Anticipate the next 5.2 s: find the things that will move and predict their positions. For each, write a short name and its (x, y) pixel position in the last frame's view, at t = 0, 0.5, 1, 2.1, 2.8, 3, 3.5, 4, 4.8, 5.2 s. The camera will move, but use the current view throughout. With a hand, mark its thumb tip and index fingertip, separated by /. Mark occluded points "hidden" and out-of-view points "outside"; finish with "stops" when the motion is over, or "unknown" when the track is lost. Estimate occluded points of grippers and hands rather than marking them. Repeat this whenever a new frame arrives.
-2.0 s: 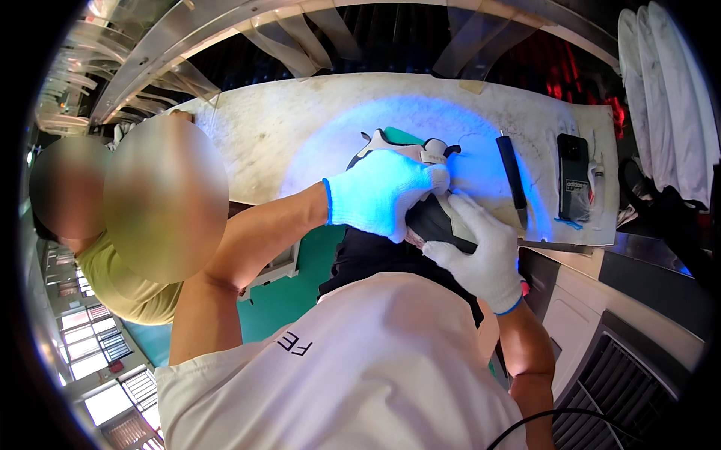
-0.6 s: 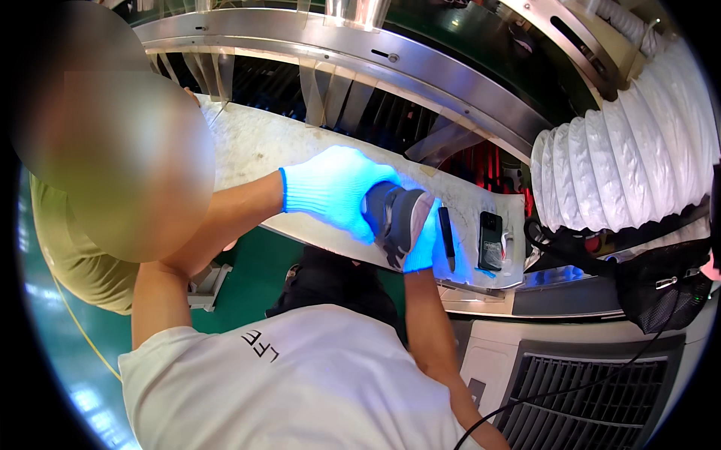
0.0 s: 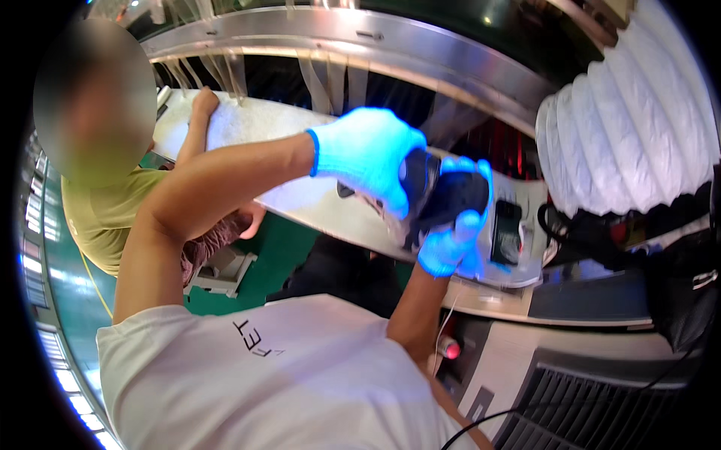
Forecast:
grey and black sneaker on a teal last: (419, 197) (403, 183) (391, 193) (340, 282) (340, 280) (338, 281) (338, 277) (360, 240) (367, 250) (310, 215)
left hand: (399, 216)/(402, 166) (383, 180)/(414, 143) (388, 251)/(376, 192) (327, 317)/(319, 295) (327, 315)/(318, 285) (323, 314)/(315, 284) (327, 309)/(338, 245) (353, 297)/(349, 212) (370, 284)/(346, 236) (306, 263)/(284, 179)
right hand: (478, 224)/(479, 163) (456, 173)/(458, 161) (388, 193)/(413, 174) (334, 327)/(347, 300) (328, 315)/(341, 299) (323, 316)/(336, 306) (327, 311)/(374, 261) (341, 272)/(379, 205) (344, 320)/(381, 241) (444, 208)/(477, 186)

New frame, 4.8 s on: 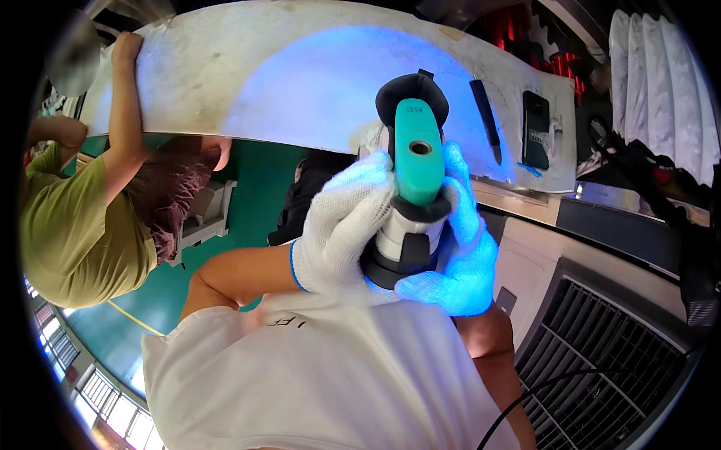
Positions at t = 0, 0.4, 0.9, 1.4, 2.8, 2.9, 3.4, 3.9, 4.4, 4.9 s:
grey and black sneaker on a teal last: (410, 186) (312, 148) (308, 126) (307, 121) (308, 173) (300, 170) (291, 170) (286, 169) (280, 161) (317, 111)
black-handled scraper knife: (486, 117) (486, 117) (435, 94) (384, 63) (377, 127) (368, 119) (348, 126) (329, 133) (325, 114) (435, 109)
left hand: (419, 233)/(386, 178) (318, 216)/(254, 102) (292, 205)/(260, 74) (307, 197)/(299, 58) (330, 218)/(311, 149) (328, 216)/(303, 148) (325, 224)/(296, 159) (324, 229)/(287, 157) (322, 222)/(279, 151) (304, 182)/(272, 97)
right hand: (390, 286)/(426, 168) (477, 104)/(517, 82) (433, 60)/(421, 67) outside/(388, 27) (415, 41)/(380, 71) (422, 36)/(376, 59) (346, 37)/(348, 76) (317, 51)/(322, 90) (305, 40)/(306, 61) (397, 138)/(417, 79)

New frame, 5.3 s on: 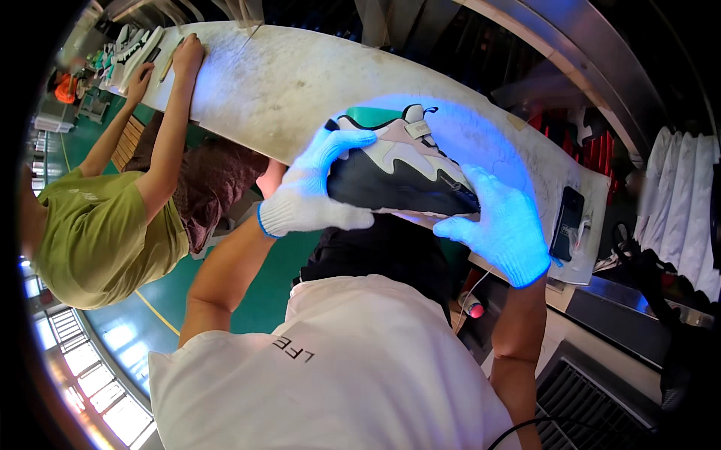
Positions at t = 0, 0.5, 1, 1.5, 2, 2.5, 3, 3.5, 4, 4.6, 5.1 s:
grey and black sneaker on a teal last: (403, 166) (404, 171) (429, 166) (415, 166) (421, 168) (485, 180) (428, 178) (445, 182) (445, 180) (449, 188) (436, 194)
black-handled scraper knife: (497, 190) (504, 178) (511, 165) (457, 129) (448, 128) (508, 207) (510, 165) (509, 173) (507, 183) (542, 214) (493, 237)
left hand: (364, 224)/(370, 145) (399, 183)/(417, 141) (408, 205)/(434, 137) (419, 206)/(431, 137) (415, 209)/(416, 152) (469, 214)/(496, 162) (361, 197)/(396, 136) (424, 219)/(481, 134) (430, 219)/(490, 147) (432, 221)/(480, 164) (429, 228)/(477, 184)
right hand: (443, 226)/(466, 168) (434, 210)/(452, 168) (537, 100)/(521, 114) (458, 66)/(452, 89) (451, 61)/(446, 84) (519, 167)/(507, 179) (479, 159)/(482, 156) (482, 158)/(482, 154) (549, 151)/(525, 150) (507, 201)/(540, 171) (494, 207)/(491, 200)

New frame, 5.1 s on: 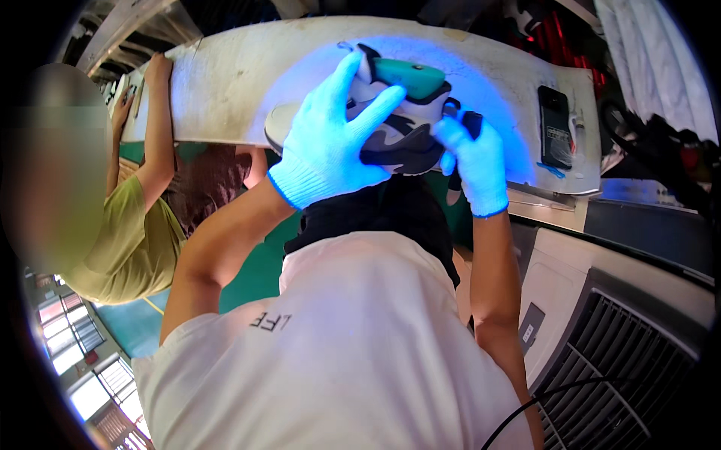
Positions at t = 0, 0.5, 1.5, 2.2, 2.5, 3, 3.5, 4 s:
grey and black sneaker on a teal last: (377, 121) (379, 120) (377, 129) (378, 135) (383, 133) (367, 133) (354, 154) (359, 159)
black-handled scraper knife: (463, 155) (439, 160) (445, 158) (443, 153) (443, 159) (451, 161) (453, 140) (421, 105)
left hand: (383, 160)/(404, 92) (382, 163)/(401, 99) (388, 170)/(366, 74) (392, 173)/(372, 78) (392, 169)/(380, 75) (367, 166)/(333, 72) (343, 178)/(350, 134) (351, 187)/(351, 149)
right hand: (450, 119)/(450, 117) (474, 109)/(447, 114) (453, 108)/(433, 116) (449, 106)/(431, 113) (465, 116)/(448, 121) (456, 112)/(434, 117) (452, 102)/(431, 118) (397, 108)/(392, 118)

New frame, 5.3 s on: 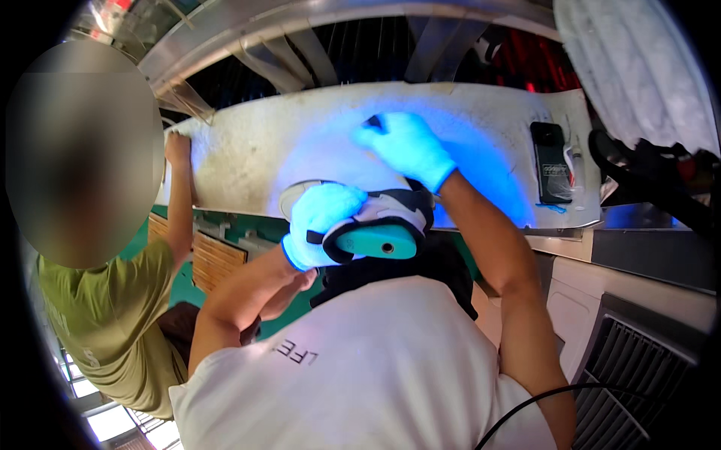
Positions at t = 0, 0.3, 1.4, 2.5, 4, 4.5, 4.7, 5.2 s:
grey and black sneaker on a teal last: (363, 219) (377, 159) (371, 147) hidden hidden hidden hidden hidden
black-handled scraper knife: (377, 126) (479, 169) (465, 164) (494, 167) stops
grey and black sneaker on a teal last: (487, 45) (487, 45) (487, 45) hidden hidden hidden hidden (358, 46)
left hand: (371, 243)/(366, 201) (381, 159)/(348, 118) (355, 182)/(342, 126) (347, 177)/(326, 150) (333, 176)/(317, 155) (482, 85)/(467, 44) (495, 51)/(471, 27) (324, 34)/(319, 31)
right hand: (363, 134)/(373, 133) (471, 130)/(470, 141) (440, 166)/(460, 153) unknown

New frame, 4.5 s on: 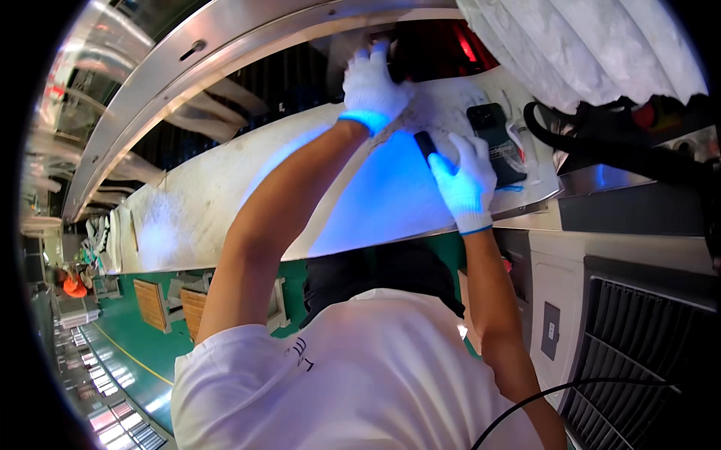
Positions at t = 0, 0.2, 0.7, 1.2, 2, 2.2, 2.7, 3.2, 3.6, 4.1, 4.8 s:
black-handled scraper knife: (428, 152) (428, 152) (428, 152) (428, 152) (428, 152) (428, 152) (428, 152) (428, 152) (428, 152) (428, 152) (445, 145)
grey and black sneaker on a teal last: hidden hidden hidden hidden hidden hidden hidden hidden (390, 44) (308, 179) (316, 174)
left hand: (407, 85)/(382, 48) (415, 45)/(387, 27) (247, 73)/(242, 70) (263, 64)/(268, 62) (306, 221)/(297, 221) (302, 222)/(291, 216) (304, 220)/(293, 212) (312, 213)/(305, 212) (308, 205)/(300, 192) (332, 196)/(279, 157) (330, 189)/(297, 161)
right hand: (434, 158)/(453, 136) (439, 160)/(455, 140) (447, 159)/(458, 143) (451, 162)/(461, 149) (428, 69)/(447, 57) (382, 105)/(401, 85) (346, 117)/(362, 96) (344, 95)/(357, 80) (394, 54)/(388, 58) (372, 213)/(388, 191) (436, 155)/(452, 140)

